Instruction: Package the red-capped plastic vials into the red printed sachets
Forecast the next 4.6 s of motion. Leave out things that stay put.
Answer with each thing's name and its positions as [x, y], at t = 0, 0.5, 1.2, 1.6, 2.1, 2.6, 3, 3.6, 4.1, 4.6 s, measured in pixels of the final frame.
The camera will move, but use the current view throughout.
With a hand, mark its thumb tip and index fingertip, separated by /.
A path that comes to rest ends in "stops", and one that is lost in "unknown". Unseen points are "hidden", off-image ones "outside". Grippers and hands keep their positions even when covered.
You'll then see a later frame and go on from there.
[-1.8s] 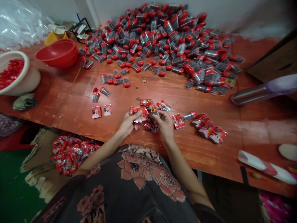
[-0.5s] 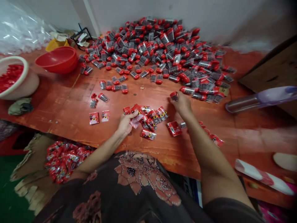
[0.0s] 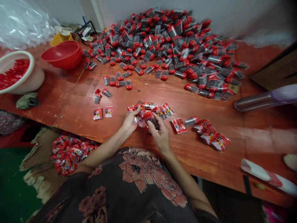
red-capped plastic vial: [151, 119] [147, 120] [144, 123] [142, 123] [145, 120] [146, 121] [146, 122] [146, 122] [146, 125] [148, 127]
left hand: [142, 107]/[139, 108] [142, 108]/[139, 108] [143, 119]/[139, 110] [141, 121]/[138, 115] [140, 114]/[139, 111] [142, 116]/[138, 109] [143, 118]/[138, 107] [144, 121]/[138, 120] [144, 120]/[140, 116] [145, 121]/[140, 109]
right hand: [149, 122]/[151, 111] [150, 123]/[148, 115] [148, 126]/[150, 116] [147, 127]/[149, 117] [148, 123]/[149, 114] [147, 125]/[148, 115] [145, 126]/[147, 117] [145, 128]/[147, 116] [145, 129]/[145, 118] [144, 130]/[146, 119]

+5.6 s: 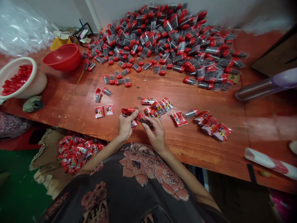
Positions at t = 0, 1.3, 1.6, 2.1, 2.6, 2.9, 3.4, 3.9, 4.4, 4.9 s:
bunch of red printed sachets: [129, 114] [132, 113] [136, 113] [136, 109] [139, 104] [135, 103] [131, 104] [133, 106] [132, 105] [135, 105]
red-capped plastic vial: [144, 120] [146, 118] [149, 115] [148, 111] hidden hidden hidden hidden hidden hidden
red-capped plastic vial: [190, 81] [190, 81] [190, 81] [190, 81] [190, 81] [184, 83] [167, 92] [152, 108] [150, 111] [150, 111]
left hand: [138, 110]/[134, 113] [144, 116]/[137, 107] [146, 116]/[143, 109] [142, 107]/[140, 103] [149, 105]/[146, 104] [142, 102]/[140, 102] [138, 101]/[136, 102] [139, 100]/[139, 103] [142, 103]/[139, 107] [148, 110]/[142, 108]
right hand: [145, 124]/[144, 116] [147, 124]/[147, 113] [148, 120]/[149, 115] [148, 114]/[148, 109] [168, 95]/[163, 93] [185, 85]/[184, 83] [165, 96]/[164, 89] [151, 113]/[153, 101] [152, 115]/[150, 106] [151, 116]/[151, 106]

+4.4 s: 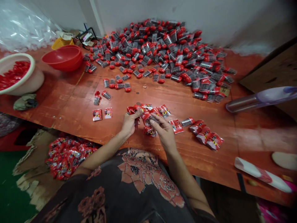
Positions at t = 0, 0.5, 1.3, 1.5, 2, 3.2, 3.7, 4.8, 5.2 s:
bunch of red printed sachets: [133, 111] [135, 111] [136, 113] [137, 115] [131, 115] [129, 104] [130, 110] [135, 116] [134, 115]
red-capped plastic vial: [149, 118] [149, 118] [148, 119] [148, 117] [157, 117] hidden hidden hidden hidden
red-capped plastic vial: [161, 79] [161, 79] [161, 79] [161, 79] [161, 79] hidden [161, 96] [154, 121] [152, 122]
left hand: [142, 109]/[139, 113] [148, 117]/[142, 114] [147, 116]/[141, 118] [148, 119]/[143, 119] [140, 113]/[139, 108] [136, 104]/[134, 103] [135, 107]/[134, 107] [143, 113]/[142, 112] [145, 114]/[143, 114]
right hand: [151, 122]/[150, 113] [151, 122]/[150, 113] [148, 125]/[150, 113] [149, 125]/[149, 115] [155, 118]/[157, 111] unknown

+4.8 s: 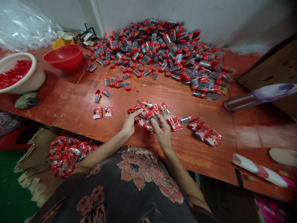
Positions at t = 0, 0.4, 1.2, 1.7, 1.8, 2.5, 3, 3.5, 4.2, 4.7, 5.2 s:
bunch of red printed sachets: [135, 113] [134, 112] [137, 114] [138, 115] [136, 115] [136, 115] [137, 116] [134, 117] [135, 118] stops
left hand: [143, 109]/[142, 109] [145, 110]/[143, 111] [149, 118]/[145, 119] [149, 121]/[145, 121] [148, 120]/[143, 119] [148, 118]/[143, 119] [149, 120]/[145, 119] [145, 117]/[142, 122] [148, 121]/[143, 123] [147, 122]/[141, 125] [147, 124]/[143, 126]
right hand: [152, 120]/[153, 110] [151, 122]/[152, 112] [150, 125]/[151, 118] [151, 126]/[151, 114] [153, 124]/[153, 113] [150, 126]/[152, 116] [148, 125]/[150, 120] [148, 125]/[150, 119] [148, 127]/[151, 120] [147, 127]/[149, 121] [148, 126]/[147, 118]

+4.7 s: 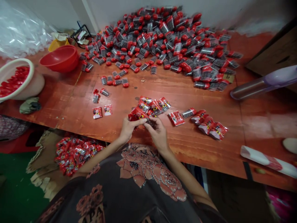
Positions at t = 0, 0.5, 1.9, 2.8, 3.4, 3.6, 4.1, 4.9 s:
bunch of red printed sachets: [134, 116] [134, 117] [131, 102] [132, 108] [132, 110] [132, 110] [131, 109] [133, 110]
red-capped plastic vial: [201, 85] [201, 85] [196, 69] [152, 106] [155, 111] [153, 113] [149, 116] [148, 117]
left hand: [145, 119]/[140, 122] [146, 121]/[142, 124] [139, 101]/[137, 104] [136, 105]/[136, 105] [140, 106]/[141, 108] [141, 108]/[141, 109] [141, 106]/[138, 110] [146, 114]/[141, 115]
right hand: [145, 124]/[147, 118] [146, 123]/[145, 115] [188, 73]/[187, 71] [156, 109]/[162, 104] [160, 115]/[162, 107] [158, 116]/[159, 109] [153, 119]/[153, 112] [150, 121]/[149, 115]

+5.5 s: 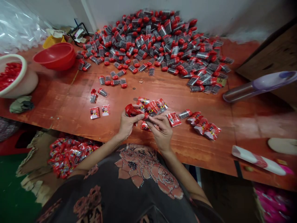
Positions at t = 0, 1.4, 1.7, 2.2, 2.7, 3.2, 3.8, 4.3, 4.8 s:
bunch of red printed sachets: [131, 111] [131, 111] [133, 113] [128, 114] [136, 111] [131, 105] [127, 106] stops
red-capped plastic vial: [149, 118] [144, 118] [145, 116] [147, 115] [151, 111] hidden hidden hidden hidden
red-capped plastic vial: [197, 89] [197, 89] [197, 89] [197, 89] [197, 89] [195, 86] [167, 95] [145, 112] [148, 113]
left hand: [144, 114]/[139, 108] [144, 114]/[139, 114] [146, 118]/[142, 117] [133, 110]/[134, 108] [144, 110]/[143, 108] [139, 105]/[137, 104] [134, 103]/[134, 104] stops
right hand: [149, 122]/[149, 117] [142, 123]/[146, 112] [144, 123]/[146, 112] [145, 117]/[146, 111] [151, 110]/[151, 104] [194, 83]/[197, 82] [166, 101]/[167, 91] [148, 118]/[148, 107] [148, 119]/[149, 108]

